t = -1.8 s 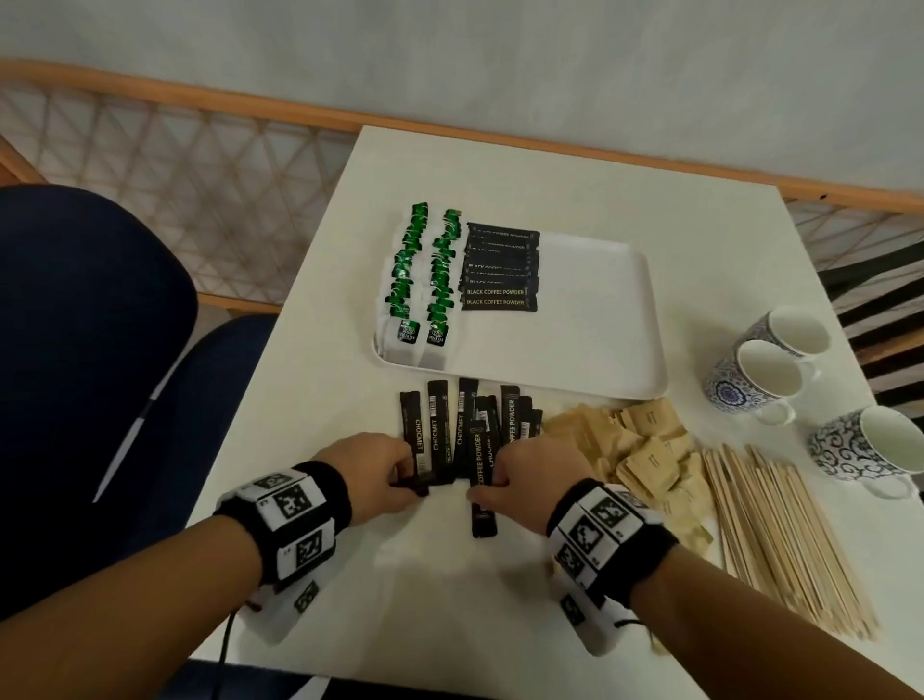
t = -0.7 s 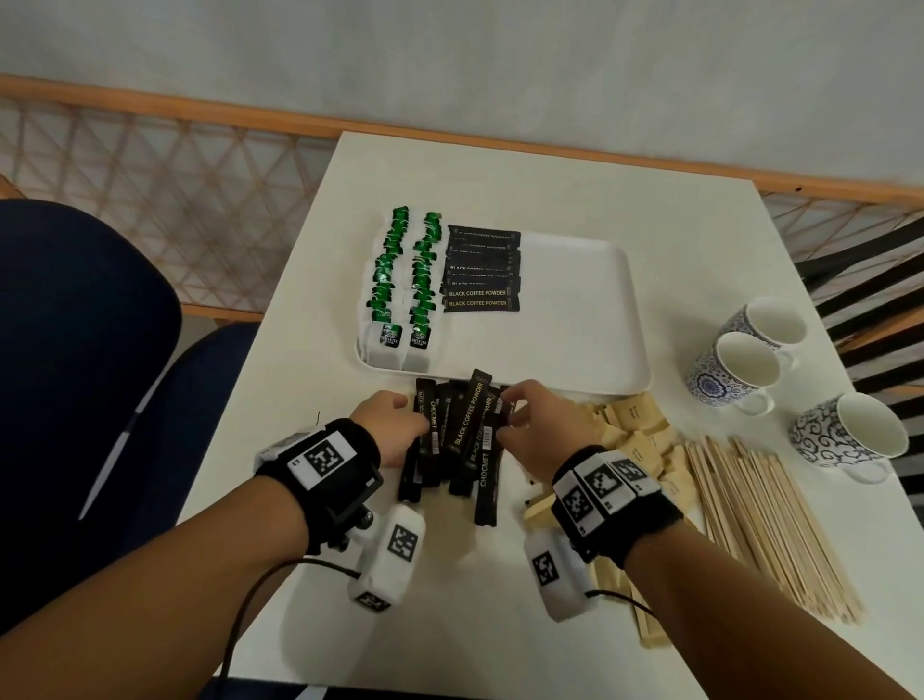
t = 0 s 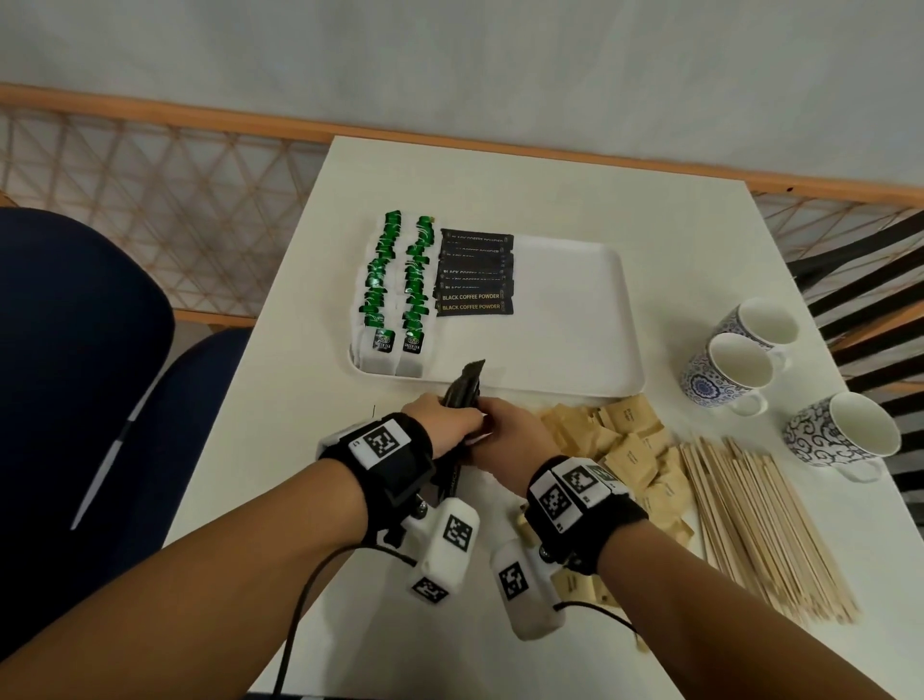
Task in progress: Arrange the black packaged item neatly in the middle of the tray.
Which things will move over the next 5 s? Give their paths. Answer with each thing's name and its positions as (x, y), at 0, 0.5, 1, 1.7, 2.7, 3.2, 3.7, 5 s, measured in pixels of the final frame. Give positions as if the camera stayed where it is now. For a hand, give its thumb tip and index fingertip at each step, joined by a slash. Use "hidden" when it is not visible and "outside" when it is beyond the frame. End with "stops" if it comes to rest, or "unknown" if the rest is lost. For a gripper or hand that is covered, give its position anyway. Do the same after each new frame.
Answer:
bunch of black coffee sachets: (456, 421) (422, 408) (403, 388) (395, 290) (396, 275) (401, 274) (408, 262) (419, 287)
black coffee sachet: hidden (466, 466) (477, 435) (469, 310) (469, 305) (470, 304) hidden hidden
black coffee sachet: hidden hidden hidden hidden hidden hidden (459, 272) (490, 262)
left hand: (492, 415)/(467, 417) (446, 415)/(442, 410) (445, 391)/(429, 377) (430, 299)/(420, 282) (424, 251)/(418, 250) (430, 250)/(424, 252) (443, 234)/(435, 250) (459, 286)/(460, 277)
right hand: (456, 448)/(456, 405) (483, 426)/(469, 400) (474, 429)/(471, 427) (487, 317)/(474, 313) (486, 303)/(486, 303) (480, 293)/(480, 293) (454, 289)/(449, 285) (480, 275)/(490, 252)

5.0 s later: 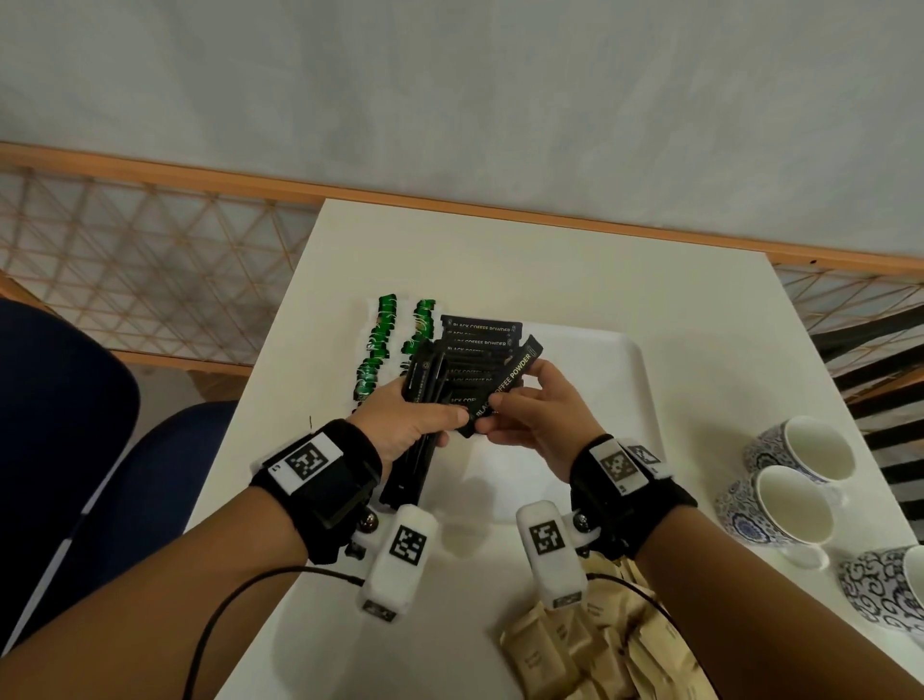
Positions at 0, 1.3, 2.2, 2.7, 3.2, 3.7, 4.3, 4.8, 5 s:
bunch of black coffee sachets: (417, 416) (385, 396) (399, 395) (415, 397) (407, 403) (406, 395) (420, 402) (405, 383) (402, 378)
black coffee sachet: (501, 385) (477, 435) stops
black coffee sachet: hidden hidden hidden (451, 409) (480, 390) (485, 405) (507, 375) (498, 445) (480, 441)
left hand: (465, 416)/(466, 401) (427, 385)/(414, 373) (436, 364)/(429, 381) (455, 360)/(457, 367) (443, 354)/(441, 382) (451, 391)/(436, 381) (466, 418)/(456, 396) (438, 400)/(423, 384) (434, 394)/(417, 382)
right hand: (490, 400)/(501, 368) (487, 432)/(483, 410) (466, 424)/(471, 425) (456, 418)/(454, 422) (496, 407)/(501, 399) (508, 413)/(494, 396) (483, 399)/(490, 385) (509, 439)/(498, 437) (494, 432)/(483, 430)

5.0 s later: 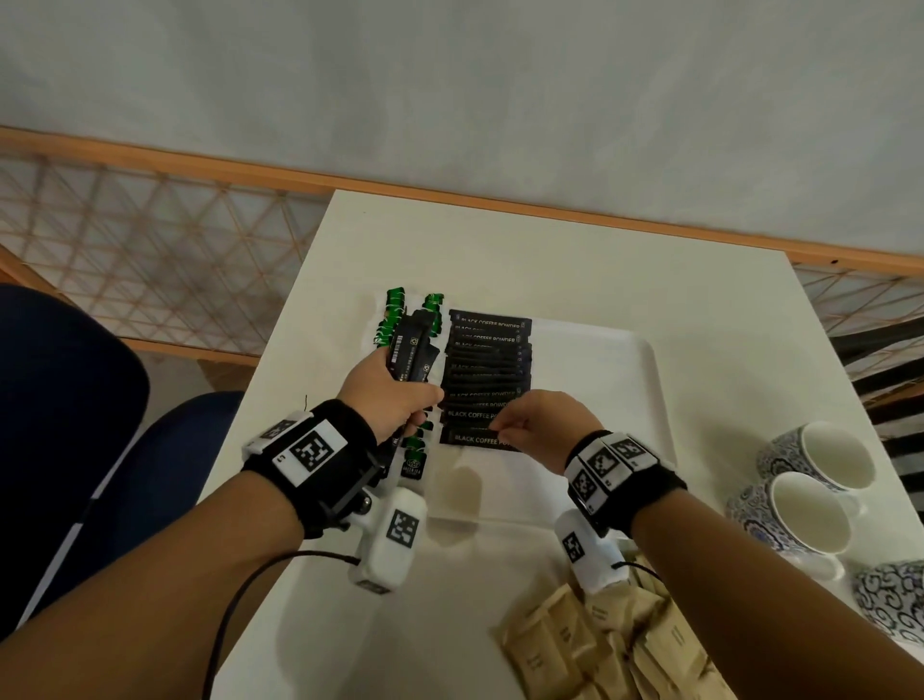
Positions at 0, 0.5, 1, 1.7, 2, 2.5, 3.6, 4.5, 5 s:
bunch of black coffee sachets: (407, 372) (410, 374) (413, 376) (417, 396) (427, 399) (426, 416) (419, 396) (405, 392) (407, 397)
black coffee sachet: hidden hidden hidden hidden (446, 406) (503, 398) (508, 386) (501, 422) (485, 449)
left hand: (439, 390)/(422, 377) (443, 392)/(426, 377) (448, 392)/(435, 377) (451, 381)/(445, 382) (466, 374)/(473, 374) (474, 402)/(472, 405) (466, 405)/(446, 388) (440, 402)/(428, 392) (439, 395)/(441, 376)
right hand: (500, 429)/(489, 427) (486, 442)/(491, 417) (485, 435)/(494, 417) (509, 450)/(519, 379) (464, 420)/(473, 409) (495, 385)/(498, 374) (495, 406)/(495, 403) (510, 425)/(504, 422) (490, 444)/(494, 443)

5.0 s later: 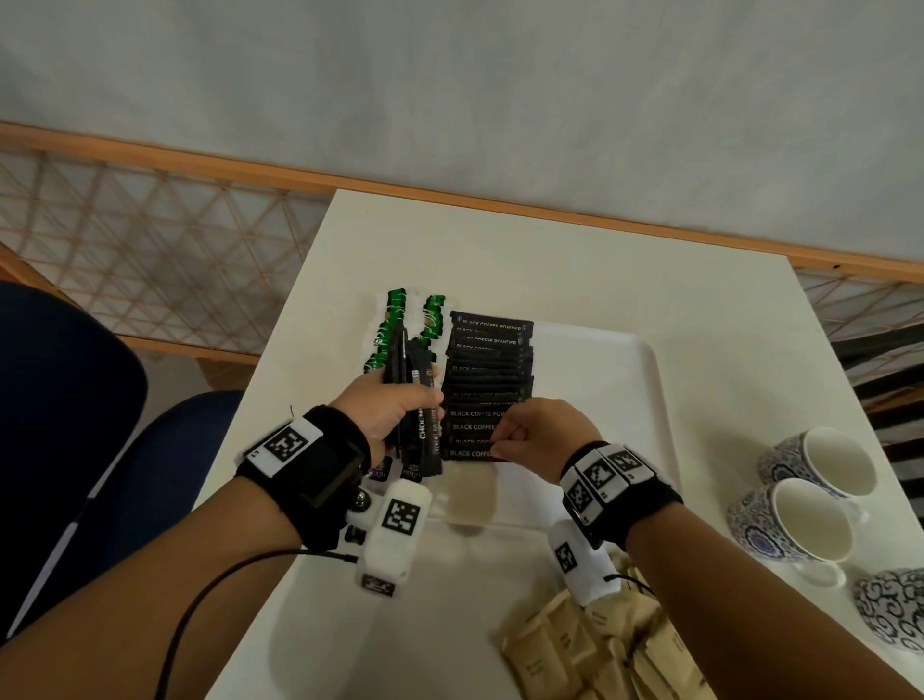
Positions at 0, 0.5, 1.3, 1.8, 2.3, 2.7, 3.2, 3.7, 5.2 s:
bunch of black coffee sachets: (409, 400) (419, 402) (409, 393) (429, 403) (416, 394) (400, 390) (409, 398) (422, 409) (423, 395)
black coffee sachet: (427, 408) (451, 413) (476, 405) (522, 389) (509, 443) (486, 469) stops
left hand: (441, 398)/(443, 379) (467, 398)/(460, 383) (451, 392)/(446, 387) (475, 419)/(461, 396) (450, 412)/(445, 400) (440, 393)/(437, 389) (440, 402)/(446, 392) (445, 407)/(455, 397) (448, 433)/(442, 415)
right hand: (492, 447)/(496, 447) (473, 410)/(476, 418) (492, 422)/(479, 399) (495, 406)/(492, 394) (526, 448)/(518, 442) (505, 464)/(507, 461) (500, 455)/(512, 440) (506, 471)/(525, 420) (511, 429)/(505, 418)

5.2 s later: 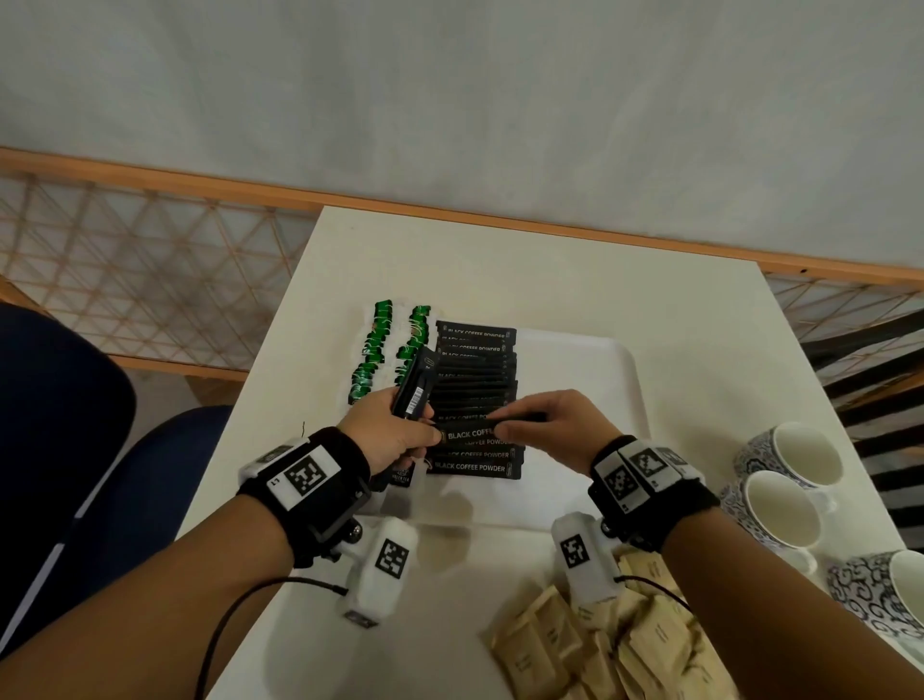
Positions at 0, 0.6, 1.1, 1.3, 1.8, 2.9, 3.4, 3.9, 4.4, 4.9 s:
bunch of black coffee sachets: (410, 401) (393, 413) (404, 409) (411, 404) (404, 388) (418, 401) (398, 392) (409, 399) (420, 407) (406, 396)
black coffee sachet: (484, 430) (475, 477) (473, 478) (473, 478) (473, 478) (473, 478) hidden hidden hidden hidden
black coffee sachet: hidden hidden (433, 418) (464, 409) (464, 404) (489, 444) (467, 484) (474, 489) stops
black coffee sachet: hidden hidden hidden hidden hidden hidden hidden (437, 418) (451, 433) (471, 428)
left hand: (435, 438)/(428, 420) (409, 395)/(427, 399) (434, 409)/(434, 400) (445, 403)/(451, 400) (441, 408)/(437, 404) (443, 412)/(441, 420) (416, 377)/(427, 401) (435, 409)/(444, 402) (433, 412)/(452, 415) (446, 414)/(443, 409)
right hand: (495, 431)/(489, 421) (492, 475)/(492, 469) (474, 438)/(479, 442) (456, 435)/(441, 422) (483, 413)/(467, 388) (504, 446)/(498, 440) (483, 475)/(486, 473) (482, 433)/(486, 425) (475, 433)/(464, 421) (478, 446)/(473, 439)

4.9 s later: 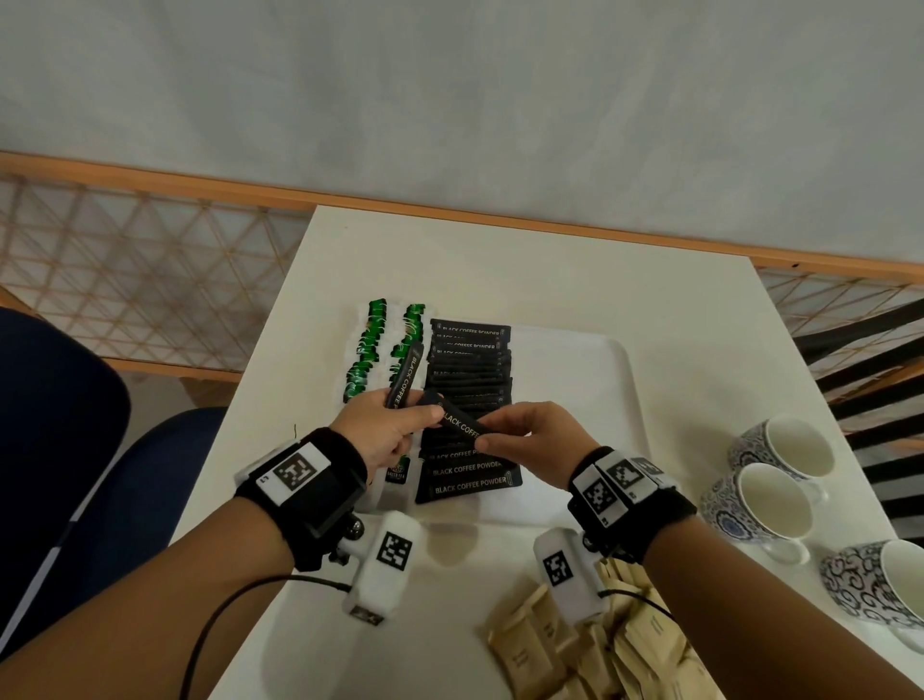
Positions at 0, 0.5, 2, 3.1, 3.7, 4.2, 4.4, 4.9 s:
black coffee sachet: (465, 424) (473, 496) (473, 490) hidden hidden hidden hidden hidden
black coffee sachet: hidden hidden (480, 443) (474, 506) stops
left hand: (440, 411)/(438, 406) (393, 394)/(424, 399) (423, 408)/(434, 402) (470, 438)/(483, 398) (478, 423)/(480, 371) (480, 416)/(480, 364) (481, 405)/(481, 354) (479, 374)/(471, 332)
right hand: (472, 442)/(468, 436) (489, 490)/(480, 484) (514, 445)/(507, 442) (526, 430)/(521, 384) (519, 416)/(520, 363) (517, 396)/(524, 346) (522, 387)/(531, 338) (521, 360)/(528, 315)

